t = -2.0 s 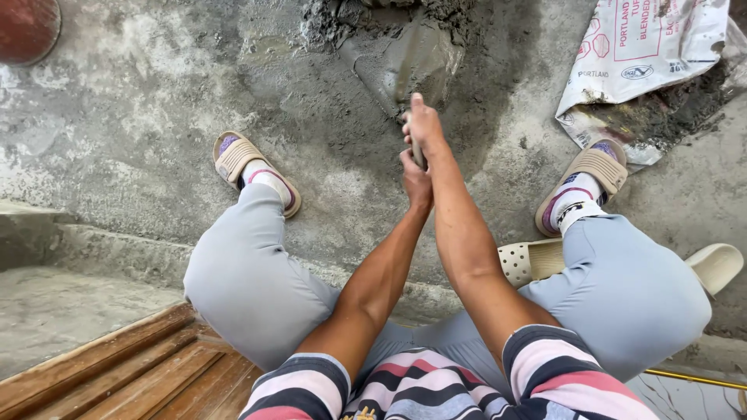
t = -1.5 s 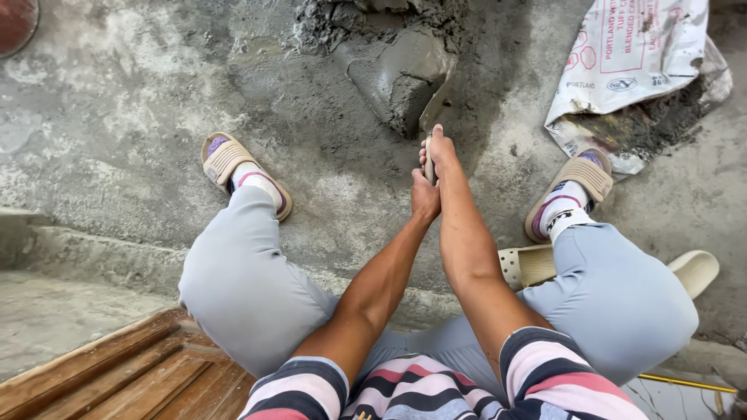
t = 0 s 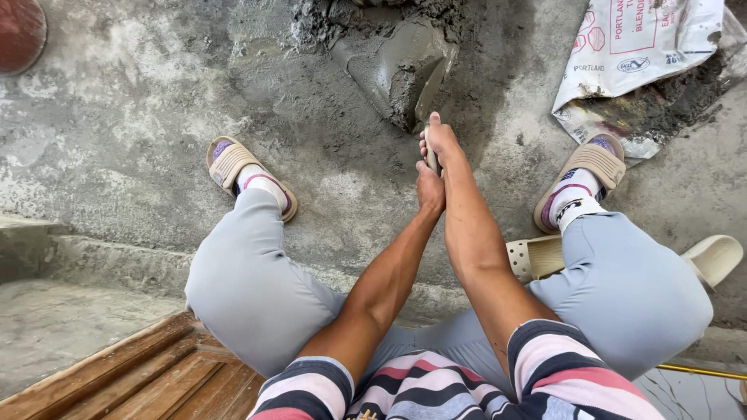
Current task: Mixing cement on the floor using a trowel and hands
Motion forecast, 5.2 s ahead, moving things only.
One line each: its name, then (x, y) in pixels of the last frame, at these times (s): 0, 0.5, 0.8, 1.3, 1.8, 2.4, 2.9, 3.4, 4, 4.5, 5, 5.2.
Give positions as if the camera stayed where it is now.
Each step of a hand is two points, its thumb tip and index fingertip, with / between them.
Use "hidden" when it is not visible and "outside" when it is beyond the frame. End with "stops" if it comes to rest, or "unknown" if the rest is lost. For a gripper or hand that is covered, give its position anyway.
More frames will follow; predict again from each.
metal trowel with wooden handle: (428, 113) (440, 102) (446, 103) (454, 95) (434, 87) (446, 98) (416, 86) (450, 92) (419, 91) (460, 77) (412, 105) (407, 95)
left hand: (443, 170)/(427, 164) (467, 165)/(438, 140) (472, 179)/(443, 148) (467, 181)/(447, 148) (463, 178)/(443, 159) (469, 179)/(453, 155) (450, 172)/(434, 151) (467, 184)/(452, 159) (443, 169)/(440, 159) (464, 168)/(446, 157) (406, 125)/(438, 127) (410, 130)/(440, 139)
right hand: (436, 116)/(420, 137) (425, 121)/(440, 119) (435, 120)/(445, 119) (442, 114)/(457, 108) (431, 108)/(445, 94) (443, 116)/(457, 106) (410, 105)/(423, 89) (444, 108)/(449, 107) (414, 111)/(429, 97) (451, 93)/(466, 87) (412, 119)/(428, 110) (411, 116)/(423, 105)

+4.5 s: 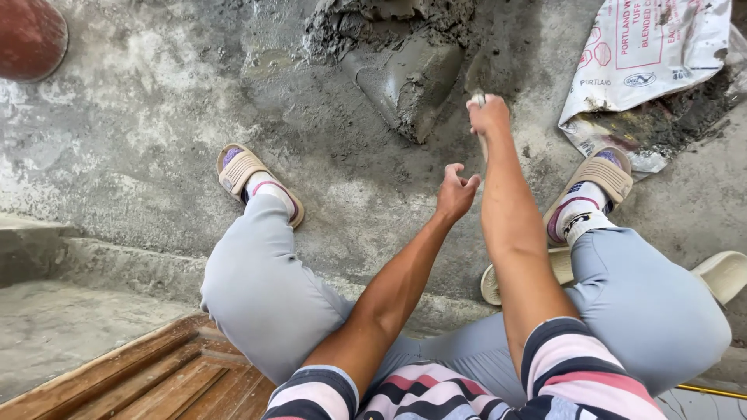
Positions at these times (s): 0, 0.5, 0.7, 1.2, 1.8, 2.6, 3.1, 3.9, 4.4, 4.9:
metal trowel with wooden handle: (477, 91) (430, 116) (427, 106) (432, 118) (390, 139) (397, 130) (406, 119) (368, 135) (379, 131) (381, 130)
left hand: (479, 180)/(461, 169) (424, 135)/(455, 139) (429, 141)/(458, 150) (425, 144)/(442, 158) (392, 160)/(405, 171) (399, 154)/(412, 169) (404, 147)/(418, 161) (381, 151)/(376, 155) (389, 152)/(385, 155) (392, 153)/(385, 154)
right hand: (468, 106)/(482, 100) (431, 130)/(446, 121) (430, 127)/(442, 116) (433, 129)/(432, 142) (388, 141)/(391, 152) (396, 136)/(398, 143) (406, 134)/(407, 141) (375, 146)/(380, 149) (376, 147)/(381, 148) (383, 145)/(388, 144)

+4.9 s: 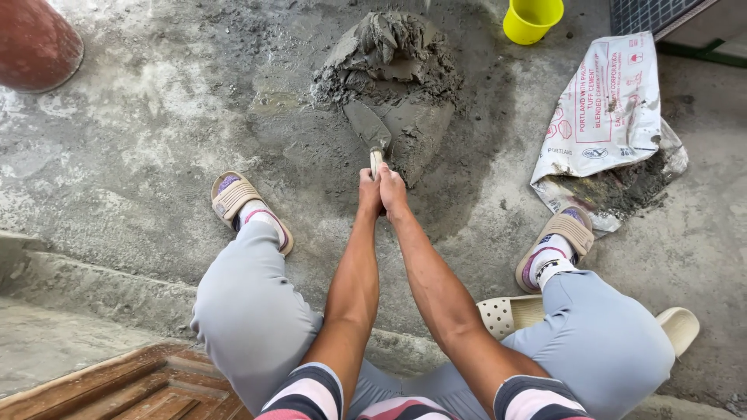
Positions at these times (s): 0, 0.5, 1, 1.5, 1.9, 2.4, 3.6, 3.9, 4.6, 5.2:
metal trowel with wooden handle: (376, 146) (383, 147) (374, 138) (340, 158) (353, 155) (360, 149) (361, 146) (369, 148) (348, 129) (324, 122)
left hand: (382, 169)/(375, 171) (391, 172)/(380, 170) (390, 167)/(379, 166) (355, 182)/(345, 183) (363, 179)/(357, 181) (364, 172)/(360, 175) (365, 171)/(361, 173) (381, 177)/(368, 172) (355, 150)/(351, 155) (343, 148)/(330, 148)
right hand: (379, 155)/(382, 158) (383, 156)/(385, 159) (387, 157)/(389, 159) (387, 162)/(390, 165) (384, 164)/(388, 167) (384, 164)/(388, 168) (396, 162)/(392, 169) stops

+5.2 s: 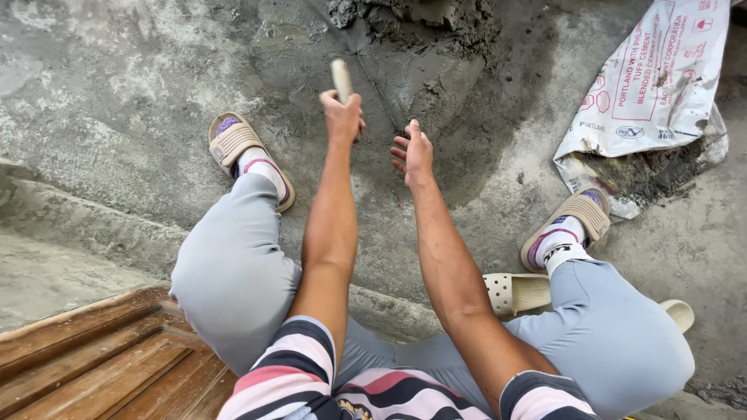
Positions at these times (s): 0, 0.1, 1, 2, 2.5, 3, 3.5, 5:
metal trowel with wooden handle: (336, 61) (322, 58) (311, 59) (391, 72) (400, 83) (391, 67) (382, 83) (394, 76)
left hand: (355, 95)/(340, 93) (341, 90)/(328, 88) (326, 92)/(323, 94) (395, 110)/(376, 100) (409, 125)/(396, 120) (392, 107)/(384, 99) (387, 123)/(379, 116) (396, 121)/(389, 111)

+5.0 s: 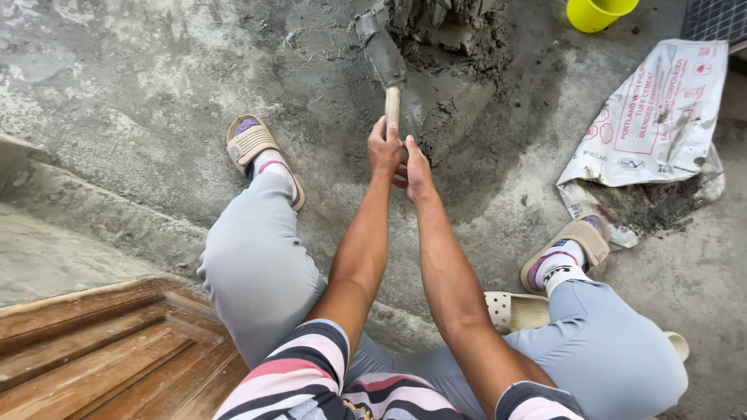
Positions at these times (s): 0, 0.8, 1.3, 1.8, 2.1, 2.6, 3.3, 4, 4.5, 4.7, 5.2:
metal trowel with wooden handle: (392, 84) (383, 81) (387, 73) (376, 96) (391, 96) (395, 85) (370, 68) (357, 74) (378, 83) (386, 91) (388, 100)
left hand: (391, 126)/(386, 117) (387, 126)/(376, 116) (388, 112)/(378, 103) (390, 135)/(377, 129) (394, 133)/(383, 126) (400, 134)/(388, 122) (365, 95)/(359, 92) (362, 112)/(354, 106) (377, 113)/(369, 108) (388, 126)/(377, 119) (394, 136)/(383, 128)

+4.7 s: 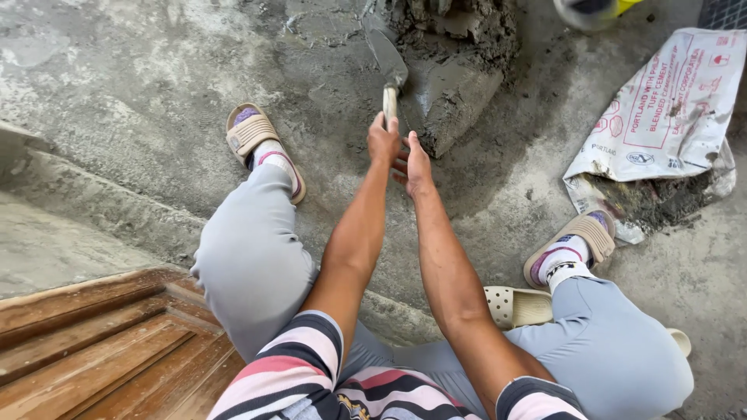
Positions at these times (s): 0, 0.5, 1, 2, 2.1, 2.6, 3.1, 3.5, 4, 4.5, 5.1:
metal trowel with wooden handle: (392, 83) (395, 92) (398, 95) (406, 107) (412, 108) (422, 112) (433, 113) (441, 113) (450, 118) (452, 118) (464, 115)
left hand: (395, 118)/(383, 111) (400, 128)/(388, 121) (400, 134)/(389, 126) (404, 157)/(394, 138) (407, 159)/(399, 137) (422, 160)/(413, 136) (426, 157)/(415, 138) (431, 148)/(429, 135) (437, 151)/(438, 137) (442, 156)/(428, 135) (452, 144)/(441, 152)
right hand: (414, 131)/(405, 139) (405, 127)/(399, 135) (399, 117)/(398, 125) (401, 116)/(410, 126) (409, 118)/(418, 129) (413, 128)/(422, 139) (425, 131)/(419, 140) (442, 129)/(429, 133) (453, 128)/(431, 130) (454, 131)/(435, 134) (466, 128)/(450, 131)

